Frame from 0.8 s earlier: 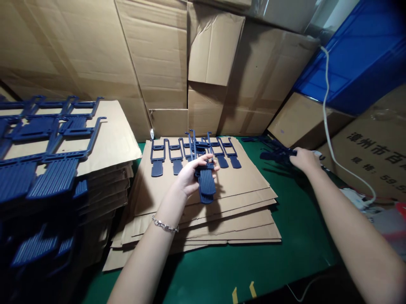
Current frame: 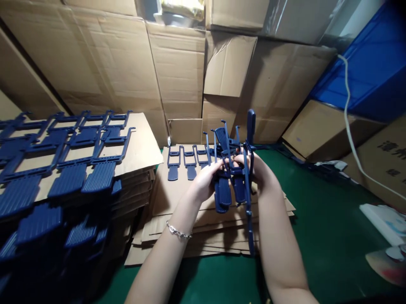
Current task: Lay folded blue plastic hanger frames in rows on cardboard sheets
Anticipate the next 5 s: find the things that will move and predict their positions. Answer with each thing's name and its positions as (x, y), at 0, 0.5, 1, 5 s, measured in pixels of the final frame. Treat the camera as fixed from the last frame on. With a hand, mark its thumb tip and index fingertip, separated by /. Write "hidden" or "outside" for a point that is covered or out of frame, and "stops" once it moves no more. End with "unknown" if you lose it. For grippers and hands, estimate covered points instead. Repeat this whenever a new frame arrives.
bunch of blue plastic hanger frames: (220, 171) (220, 172) (227, 188) hidden
small bunch of blue hanger frames: (246, 176) (234, 182) (228, 183) hidden
right hand: (229, 155)/(231, 158) (228, 159)/(225, 151) (223, 158)/(219, 154) (155, 226)/(163, 211)

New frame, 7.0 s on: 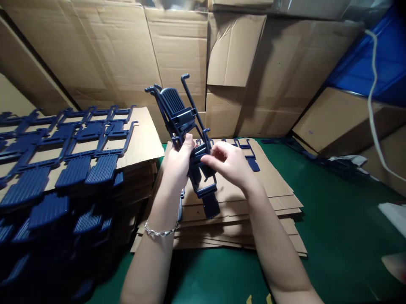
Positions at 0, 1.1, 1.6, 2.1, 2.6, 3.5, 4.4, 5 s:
bunch of blue plastic hanger frames: (182, 135) (174, 135) (176, 131) (86, 96) (106, 104) (158, 117) (202, 147) (139, 129)
blue plastic hanger frame: (205, 176) (214, 161) (225, 167) (203, 198) (197, 195) hidden (192, 193) (192, 193)
blue plastic hanger frame: hidden hidden hidden hidden hidden hidden (222, 150) (231, 172)
left hand: (190, 131)/(192, 144) (177, 130)/(183, 139) (179, 131)/(183, 135) (118, 121)/(129, 124) (137, 123)/(144, 126) (169, 129)/(171, 129) (212, 143)/(216, 149) (141, 123)/(151, 138)
right hand: (207, 156)/(215, 159) (213, 149)/(209, 157) (229, 164)/(231, 171) (204, 187)/(204, 188) (202, 188)/(198, 178) unknown

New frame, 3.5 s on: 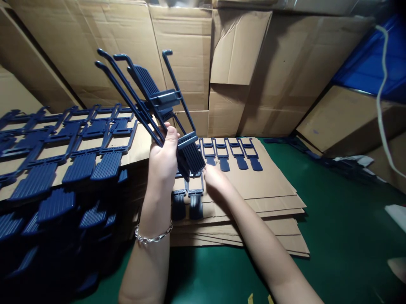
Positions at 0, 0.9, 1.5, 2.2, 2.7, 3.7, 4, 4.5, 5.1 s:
bunch of blue plastic hanger frames: (162, 114) (205, 145) (143, 126) (143, 127) (152, 131) (203, 148) (195, 145) stops
blue plastic hanger frame: hidden (225, 148) (234, 171) (215, 182) (214, 186) stops
blue plastic hanger frame: hidden hidden hidden hidden hidden (218, 146) (219, 148) (216, 158) (214, 157)
left hand: (173, 127)/(175, 127) (215, 141)/(219, 147) (145, 120)/(155, 136) (146, 121)/(155, 136) (153, 123)/(160, 137) (217, 144)/(221, 149) (208, 143)/(207, 147) unknown

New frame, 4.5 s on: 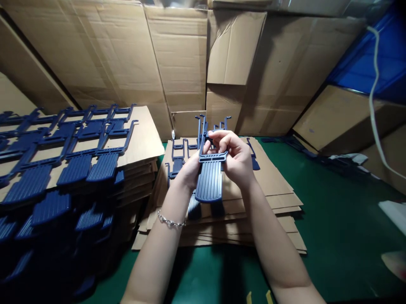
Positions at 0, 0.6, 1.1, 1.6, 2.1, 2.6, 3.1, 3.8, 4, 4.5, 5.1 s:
bunch of blue plastic hanger frames: (191, 145) (190, 145) (197, 148) (179, 140) (181, 141) (184, 142) (186, 142) (189, 143) (195, 149) (208, 155) (204, 153)
blue plastic hanger frame: (213, 158) (213, 157) (224, 164) (236, 183) (241, 182) (236, 182) (233, 185) (231, 187) stops
right hand: (217, 149)/(222, 154) (230, 142)/(221, 133) (230, 148)/(228, 138) (237, 168)/(234, 166) (234, 165)/(233, 168) (232, 169)/(235, 171) (232, 175)/(232, 164) (234, 181)/(231, 165) (232, 179)/(229, 164) (228, 165)/(228, 159) (230, 168)/(229, 165)

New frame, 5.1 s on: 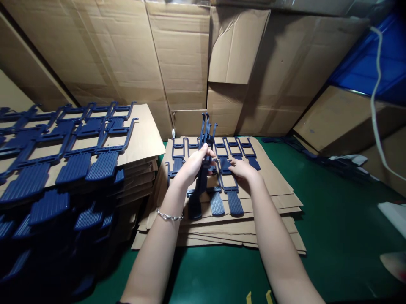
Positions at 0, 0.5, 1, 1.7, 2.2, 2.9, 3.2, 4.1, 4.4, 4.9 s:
blue plastic hanger frame: hidden hidden hidden (222, 161) (220, 158) (230, 162) (255, 171) (253, 184) (248, 183) (248, 185)
left hand: (210, 142)/(214, 156) (208, 142)/(213, 156) (215, 149)/(217, 154) (216, 153)/(216, 157) (228, 160)/(227, 163) (222, 153)/(223, 154) (206, 144)/(211, 149) (206, 147)/(211, 150) (207, 144)/(212, 150) (208, 142)/(214, 152)
right hand: (230, 168)/(229, 165) (232, 171)/(230, 173) (223, 150)/(220, 152) (226, 150)/(230, 156) (215, 148)/(219, 155) (236, 147)/(236, 131) (256, 159)/(254, 148) (251, 175)/(249, 164) (248, 174)/(246, 164) (249, 177)/(248, 166)

